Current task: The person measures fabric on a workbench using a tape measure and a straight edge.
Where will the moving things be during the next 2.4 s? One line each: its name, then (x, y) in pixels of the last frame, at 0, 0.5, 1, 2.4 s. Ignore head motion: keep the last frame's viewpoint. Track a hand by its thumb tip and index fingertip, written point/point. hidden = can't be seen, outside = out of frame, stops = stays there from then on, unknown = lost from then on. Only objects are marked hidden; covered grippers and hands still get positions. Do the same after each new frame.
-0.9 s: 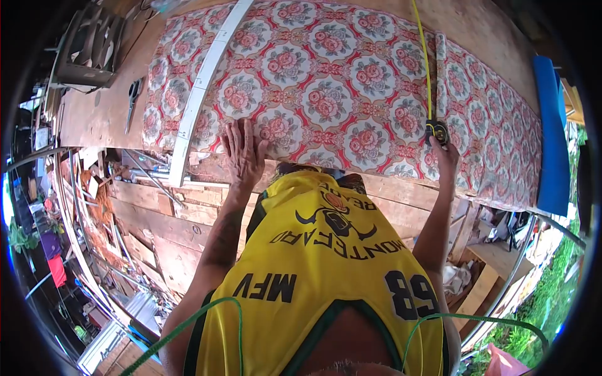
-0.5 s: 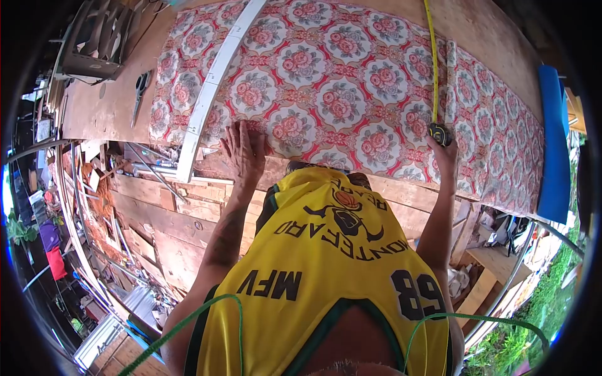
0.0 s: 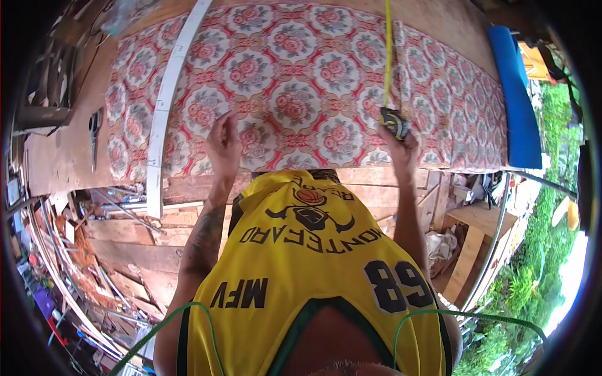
black and yellow tape measure: (394, 123) (405, 134) (378, 139) (422, 131)
left hand: (234, 121)/(232, 115) (344, 112)/(338, 90) (373, 82)/(367, 75) (419, 82)/(421, 79)
right hand: (381, 129)/(386, 119) (394, 149)/(400, 132) (423, 123)/(421, 121) (419, 129)/(399, 123)

